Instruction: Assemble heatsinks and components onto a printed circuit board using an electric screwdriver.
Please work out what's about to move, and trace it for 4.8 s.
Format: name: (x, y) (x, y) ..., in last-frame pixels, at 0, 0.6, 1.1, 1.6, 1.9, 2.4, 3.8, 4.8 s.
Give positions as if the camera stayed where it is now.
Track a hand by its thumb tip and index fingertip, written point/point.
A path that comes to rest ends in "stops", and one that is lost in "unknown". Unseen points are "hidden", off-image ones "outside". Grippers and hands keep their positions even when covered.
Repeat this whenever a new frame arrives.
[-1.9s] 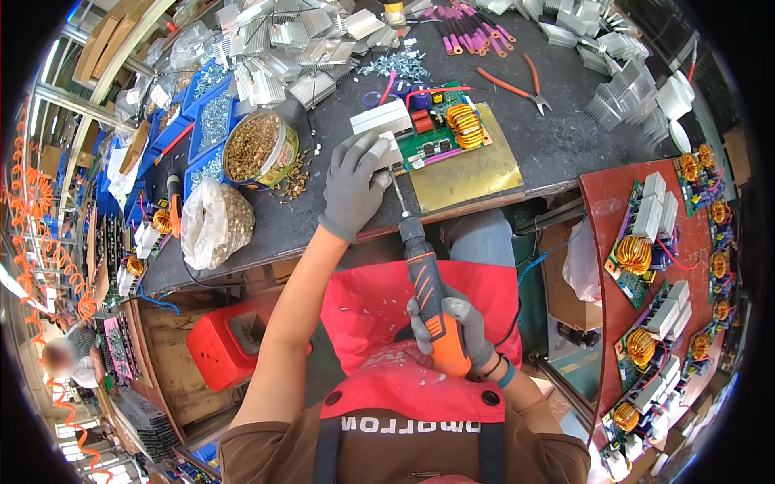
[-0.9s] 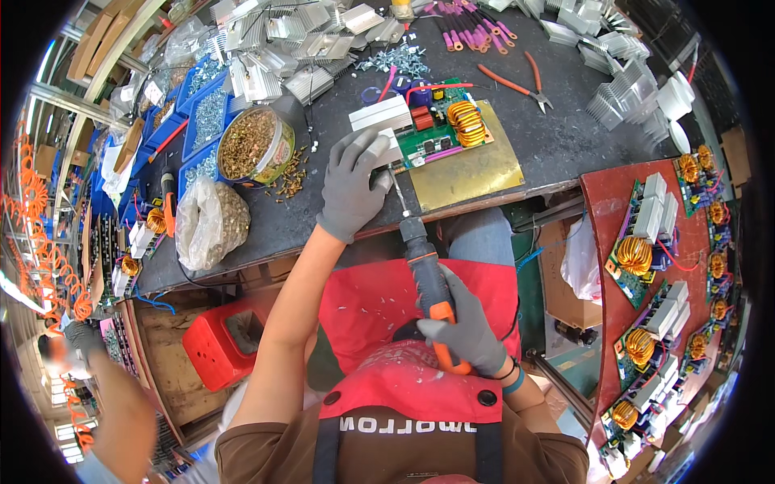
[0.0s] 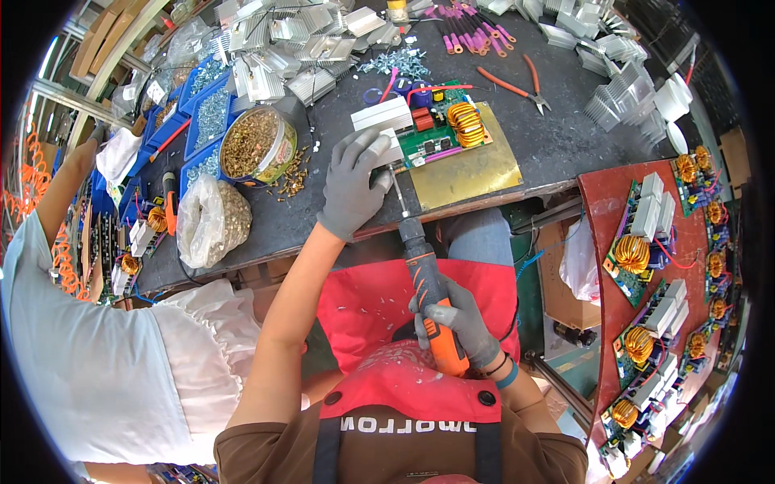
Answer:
orange and grey electric screwdriver: (430, 294) (437, 291) (447, 284) (452, 286) (452, 284) (448, 286) (444, 289) (436, 287)
left hand: (382, 173)/(387, 140) (382, 175)/(385, 140) (382, 199)/(374, 164) (458, 351)/(460, 333) (460, 348)/(463, 335) (416, 299)/(415, 289) (382, 172)/(376, 143) (381, 172)/(378, 142)
right hand: (430, 311)/(417, 288) (419, 320)/(447, 262) (447, 318)/(439, 269) (467, 299)/(437, 281) (468, 299)/(437, 282) (460, 306)/(437, 276) (437, 316)/(439, 262) (429, 318)/(434, 263)

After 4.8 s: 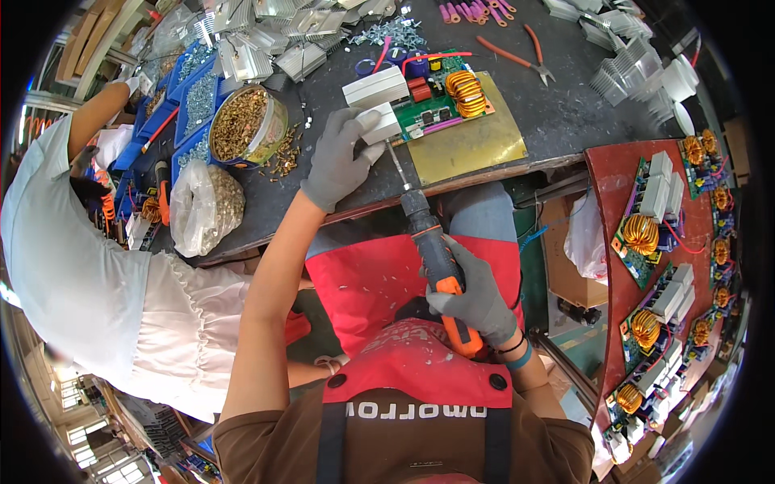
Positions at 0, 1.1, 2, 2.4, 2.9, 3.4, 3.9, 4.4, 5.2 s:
orange and grey electric screwdriver: (438, 266) (435, 270) (458, 281) (455, 279) (457, 285) (465, 293) (461, 281) (460, 279) (483, 254)
left hand: (377, 146)/(372, 115) (378, 148)/(375, 115) (277, 133)/(273, 119) (313, 134)/(304, 131) (336, 160)/(346, 147) (365, 176)/(382, 167) (369, 170)/(382, 164) (369, 167)/(380, 163) (246, 18)/(236, 11)
right hand: (432, 298)/(436, 240) (450, 296)/(416, 276) (459, 334)/(452, 271) (453, 329)/(453, 260) (465, 344)/(456, 263) (470, 349)/(458, 266) (458, 332)/(466, 251) (456, 328)/(467, 252) (469, 313)/(487, 232)

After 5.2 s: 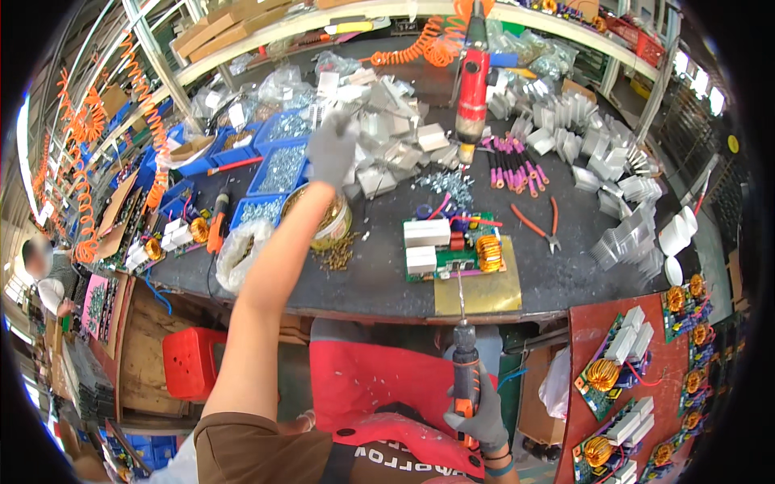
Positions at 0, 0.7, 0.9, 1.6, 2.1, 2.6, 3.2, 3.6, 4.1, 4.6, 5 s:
orange and grey electric screwdriver: (466, 375) (466, 372) (460, 374) (465, 387) (467, 394) (493, 397) (490, 392) (486, 392) (521, 262) (512, 235) (510, 235)
finned aluminium heatsink: hidden hidden (329, 105) (386, 268) (386, 273) (467, 246) (464, 248) (464, 247) (463, 248) stops
left hand: (355, 128)/(349, 116) (346, 83)/(340, 74) (338, 110)/(344, 101) (382, 286)/(390, 263) (373, 281)/(381, 255) (461, 259)/(467, 233) (459, 261)/(466, 237) (457, 256)/(466, 233) (459, 254)/(467, 232) (459, 265)/(471, 242) (455, 261)/(468, 242)
right hand: (443, 417)/(474, 360) (445, 410)/(475, 358) (442, 412)/(469, 360) (443, 425)/(472, 371) (444, 429)/(481, 375) (467, 427)/(504, 381) (466, 424)/(500, 375) (462, 425)/(497, 376) (497, 283)/(528, 245) (485, 258)/(520, 222) (483, 258)/(518, 224)

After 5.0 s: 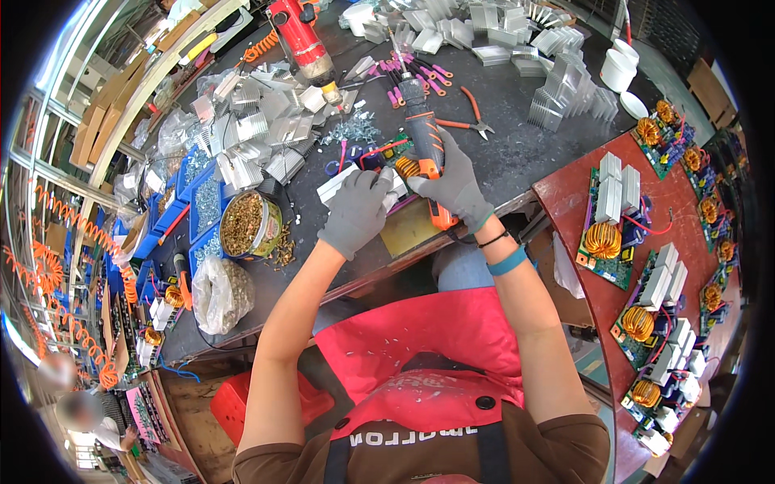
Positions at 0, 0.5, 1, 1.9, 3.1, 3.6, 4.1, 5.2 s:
orange and grey electric screwdriver: (426, 145) (424, 144) (425, 145) (480, 218) (461, 324) (439, 315) (438, 313) (432, 311)
left hand: (388, 198)/(389, 173) (384, 198)/(390, 171) (383, 216)/(388, 172) (387, 202)/(389, 173) stops
right hand: (410, 181)/(431, 129) (410, 181)/(431, 129) (410, 181)/(429, 130) (463, 248)/(472, 202) (457, 363)/(455, 311) (437, 352)/(431, 300) (434, 350)/(433, 296) (427, 348)/(423, 296)

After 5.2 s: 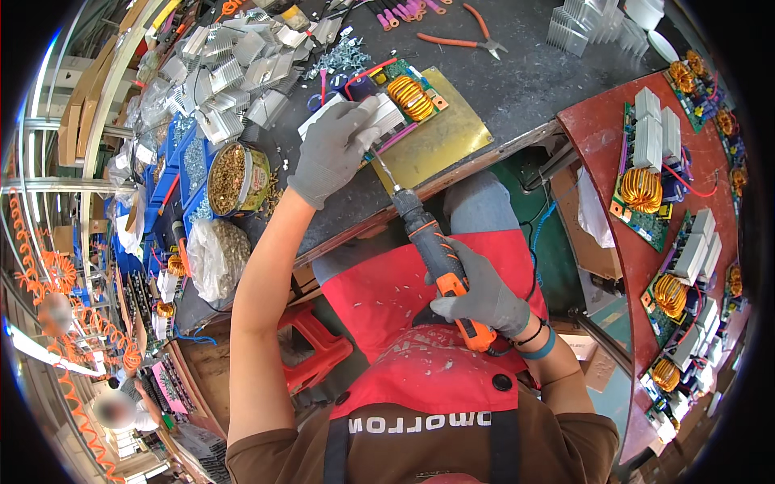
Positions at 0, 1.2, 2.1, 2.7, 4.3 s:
orange and grey electric screwdriver: (441, 261) (462, 298) (467, 310) (475, 303) (480, 309)
left hand: (376, 132)/(374, 103) (289, 189)/(288, 185) (341, 239)/(344, 232) (365, 217)/(367, 221) (372, 231)/(362, 231)
right hand: (436, 307)/(431, 243) (467, 351)/(452, 282) (478, 356)/(466, 283) (484, 358)/(465, 284) (491, 355)/(472, 282)

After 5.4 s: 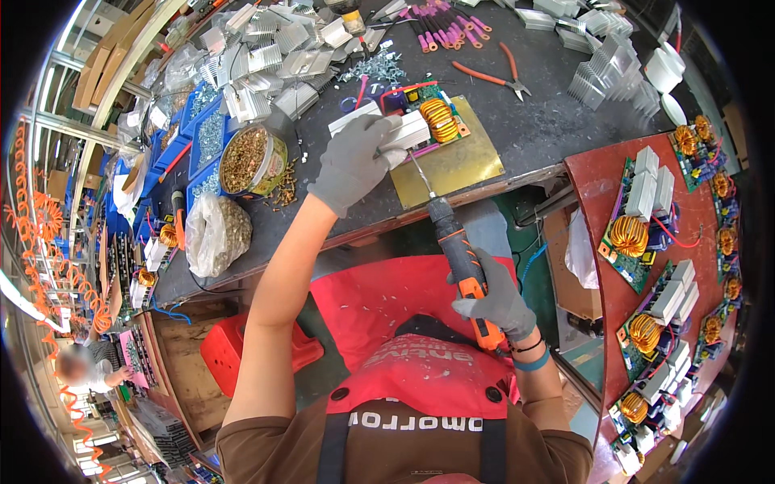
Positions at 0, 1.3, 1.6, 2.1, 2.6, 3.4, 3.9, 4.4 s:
orange and grey electric screwdriver: (464, 269) (458, 289) (459, 291) (451, 307) (457, 309) (460, 307) (470, 269) (471, 264)
left hand: (399, 154)/(397, 120) (295, 169)/(289, 159) (298, 164)/(296, 160) (334, 180)/(332, 171) (347, 193)/(361, 190) (367, 190)/(381, 183) (404, 152)/(407, 118) (396, 150)/(408, 120)
right hand: (455, 308)/(458, 252) (459, 338)/(456, 274) (456, 343)/(456, 277) (460, 361)/(446, 289) (464, 362)/(449, 293) (457, 358)/(461, 279) (459, 312)/(470, 256) (461, 303)/(468, 252)

